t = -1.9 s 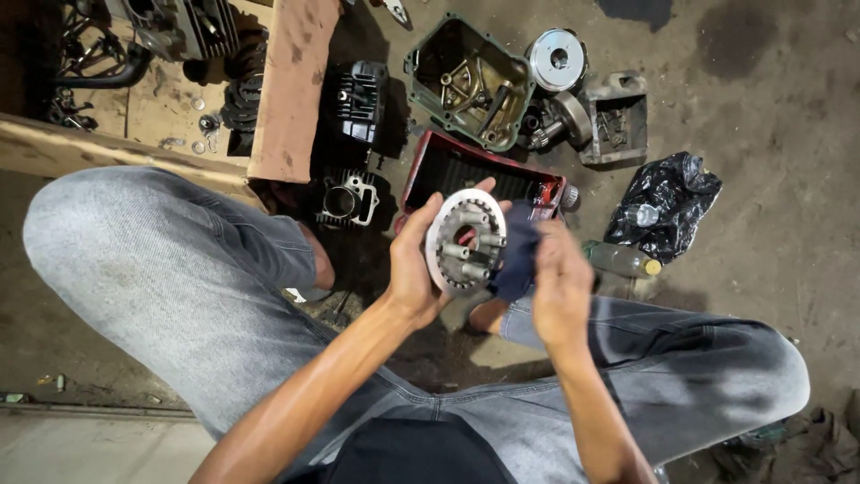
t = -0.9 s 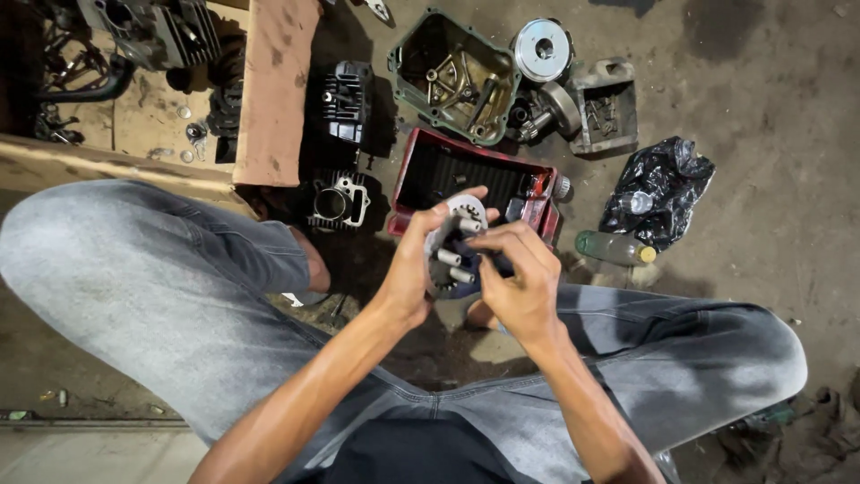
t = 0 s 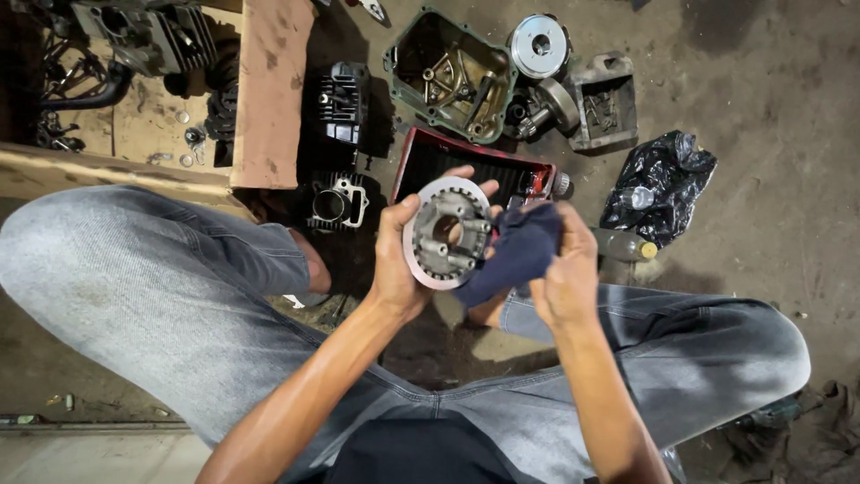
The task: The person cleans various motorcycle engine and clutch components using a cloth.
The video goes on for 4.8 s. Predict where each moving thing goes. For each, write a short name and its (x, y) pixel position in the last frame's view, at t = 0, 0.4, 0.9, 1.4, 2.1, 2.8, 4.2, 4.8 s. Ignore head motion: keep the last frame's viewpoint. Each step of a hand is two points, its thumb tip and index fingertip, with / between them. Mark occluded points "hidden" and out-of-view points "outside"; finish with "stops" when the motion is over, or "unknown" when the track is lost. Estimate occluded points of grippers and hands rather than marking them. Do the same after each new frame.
round silver clutch pressure plate: (447, 233) (441, 231) (447, 232) (436, 223) (427, 215) (431, 221) stops
dark blue cloth: (516, 253) (456, 270) (463, 269) (451, 256) (530, 239) (534, 230) (453, 286) (451, 294)
left hand: (414, 194)/(472, 171) (415, 204)/(454, 174) (426, 212)/(458, 175) (408, 199)/(443, 162) (378, 177)/(448, 145) (380, 181)/(451, 151) (394, 186)/(452, 161) (387, 184)/(448, 160)
right hand: (514, 235)/(523, 217) (462, 269)/(462, 249) (458, 265)/(465, 252) (459, 269)/(463, 228) (543, 235)/(548, 209) (528, 233)/(534, 216) (465, 283)/(455, 261) (457, 296)/(451, 265)

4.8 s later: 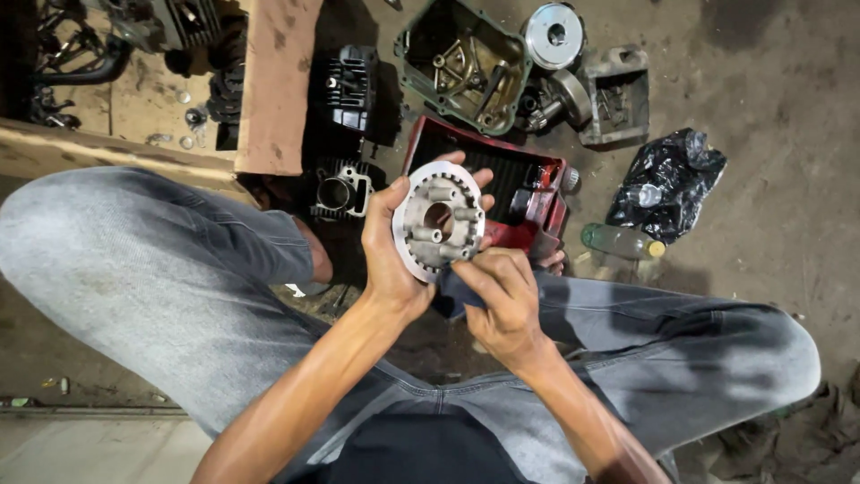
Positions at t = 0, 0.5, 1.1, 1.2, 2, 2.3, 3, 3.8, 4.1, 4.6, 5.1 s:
round silver clutch pressure plate: (438, 222) (454, 224) (458, 232) (454, 229) (452, 224) (456, 227) stops
dark blue cloth: (458, 292) (505, 292) (488, 267) (490, 266) (544, 251) (500, 266) (490, 268) (514, 273) (533, 285) (505, 281) (513, 266)
left hand: (398, 178)/(460, 155) (408, 175)/(486, 154) (414, 192)/(494, 165) (408, 187)/(493, 161) (396, 184)/(486, 149) (408, 197)/(490, 160) (398, 199)/(487, 164) (391, 185)/(483, 158) (396, 189)/(487, 158) (408, 200)/(487, 162) (415, 201)/(482, 163)
right hand: (464, 293)/(459, 262) (536, 270)/(521, 257) (496, 283)/(469, 243) (499, 283)/(475, 240) (572, 240)/(562, 228) (493, 276)/(483, 248) (482, 277)/(467, 248) (519, 268)/(508, 248) (552, 270)/(548, 261) (501, 271)/(511, 257) (491, 255)/(510, 248)

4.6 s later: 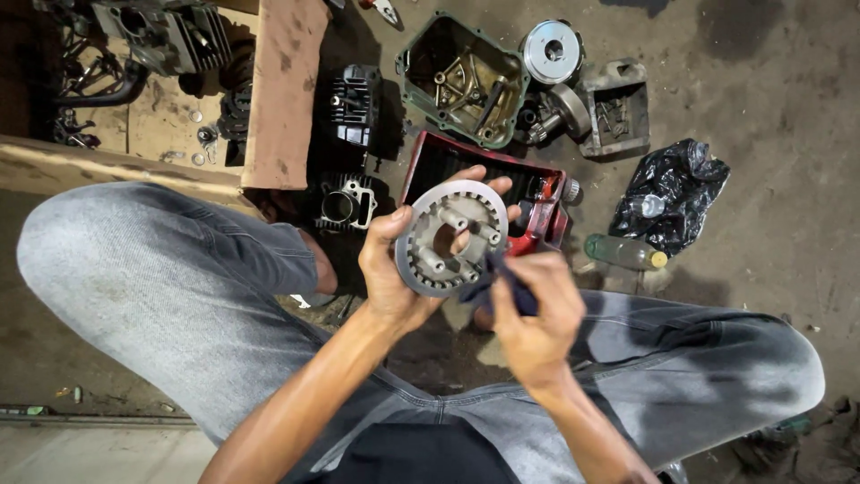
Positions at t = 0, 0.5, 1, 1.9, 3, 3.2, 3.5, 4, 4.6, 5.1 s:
round silver clutch pressure plate: (450, 238) (449, 238) (446, 241) (450, 244) (442, 229) (438, 234) (430, 232) (431, 228) (438, 233) (451, 238)
dark blue cloth: (503, 288) (511, 273) (478, 290) (484, 288) (550, 258) (449, 299) (446, 288) (455, 309) (456, 291) (470, 289)
left hand: (403, 209)/(481, 171) (410, 210)/(477, 171) (403, 211)/(473, 178) (405, 211)/(477, 180) (394, 200)/(446, 160) (397, 217)/(442, 173) (386, 206)/(433, 167) (412, 230)/(424, 167) (410, 220)/(437, 177) (445, 242)/(453, 185)
right hand: (499, 278)/(508, 264) (488, 262)/(507, 255) (478, 286)/(460, 257) (479, 285)/(459, 259) (490, 300)/(480, 269) (452, 302)/(442, 271) (463, 305)/(446, 270) (459, 291)/(447, 269) (475, 282)/(455, 250) (459, 276)/(462, 259)

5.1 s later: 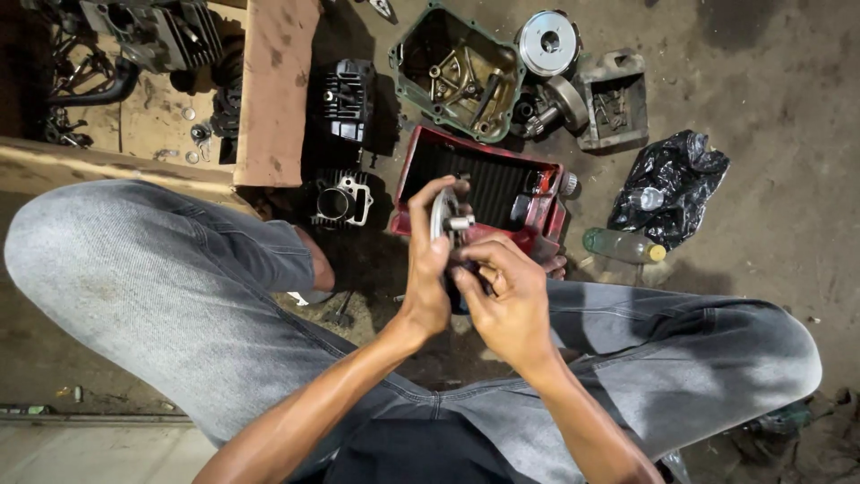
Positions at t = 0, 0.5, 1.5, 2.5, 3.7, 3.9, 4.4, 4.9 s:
round silver clutch pressure plate: (446, 234) (466, 234) (439, 223) (433, 229) (452, 234) (435, 220) (443, 231) (436, 224)
dark blue cloth: (466, 285) (492, 296) (519, 248) (453, 307) (469, 274) (480, 265) (465, 266) (519, 270)
left hand: (440, 238)/(448, 181) (436, 182)/(496, 196) (384, 191)/(460, 155) (397, 202)/(452, 176) (433, 236)/(463, 174) (397, 198)/(446, 158) (408, 211)/(455, 172) (388, 201)/(446, 160)
right hand: (456, 272)/(459, 255) (484, 270)/(486, 259) (531, 238)/(535, 209) (456, 282)/(446, 259) (473, 246)/(478, 248) (505, 231)/(503, 228) (470, 247)/(475, 241) (458, 280)/(453, 271)

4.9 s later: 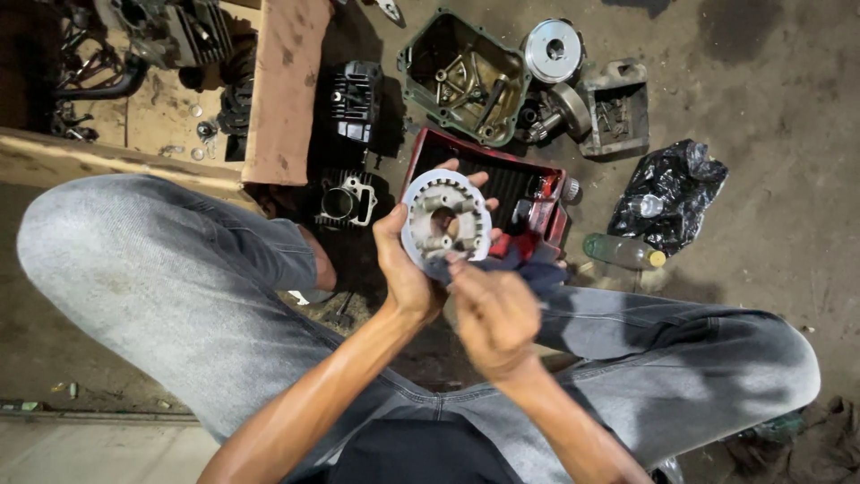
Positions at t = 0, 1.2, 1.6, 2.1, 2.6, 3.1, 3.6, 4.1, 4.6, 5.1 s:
round silver clutch pressure plate: (445, 225) (424, 220) (428, 222) (431, 230) (428, 231) (430, 228) (459, 242) (474, 259) (471, 254) (476, 262)
dark blue cloth: (525, 273) (476, 269) (498, 245) (460, 248) (456, 252) (472, 278) (508, 229) (510, 260) (527, 255) (510, 259)
left hand: (398, 201)/(456, 162) (377, 195)/(430, 162) (382, 203)/(430, 163) (400, 223)/(433, 169) (388, 219)/(427, 172) (379, 207)/(438, 163) (425, 213)/(484, 183) (455, 255)/(488, 199) (434, 221)/(490, 197) (462, 251)/(490, 202)
right hand: (464, 281)/(460, 272) (500, 258)/(492, 241) (474, 281)/(468, 260) (453, 296)/(449, 272) (450, 297)/(442, 263) (502, 280)/(485, 264) (501, 255)/(494, 234) (526, 218)/(540, 217) (519, 246)/(532, 222) (500, 240)/(510, 238)

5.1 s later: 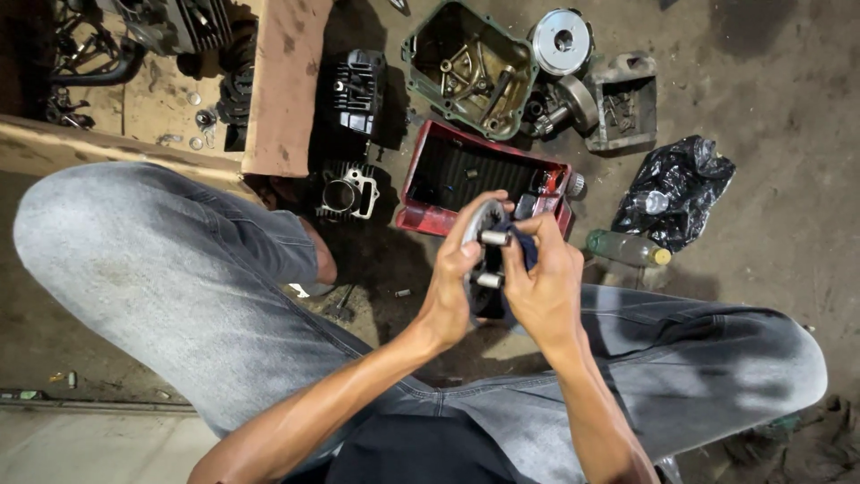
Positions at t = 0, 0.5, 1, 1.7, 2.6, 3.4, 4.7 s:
round silver clutch pressure plate: (485, 258) (469, 243) (463, 248) (467, 246) (465, 237) (494, 247) (482, 245)
dark blue cloth: (517, 255) (569, 237) (476, 274) (467, 283) (502, 286) (533, 256) (526, 239)
left hand: (472, 247)/(500, 197) (427, 213)/(484, 184) (439, 241)/(469, 196) (441, 235)/(481, 203) (428, 224)/(481, 173) (464, 236)/(512, 183) (484, 226)/(497, 193)
right hand: (508, 237)/(518, 235) (605, 221)/(602, 214) (471, 277)/(471, 263) (480, 294)/(470, 266) (527, 279)/(527, 249) (557, 246)/(564, 217) (551, 255)/(528, 196)

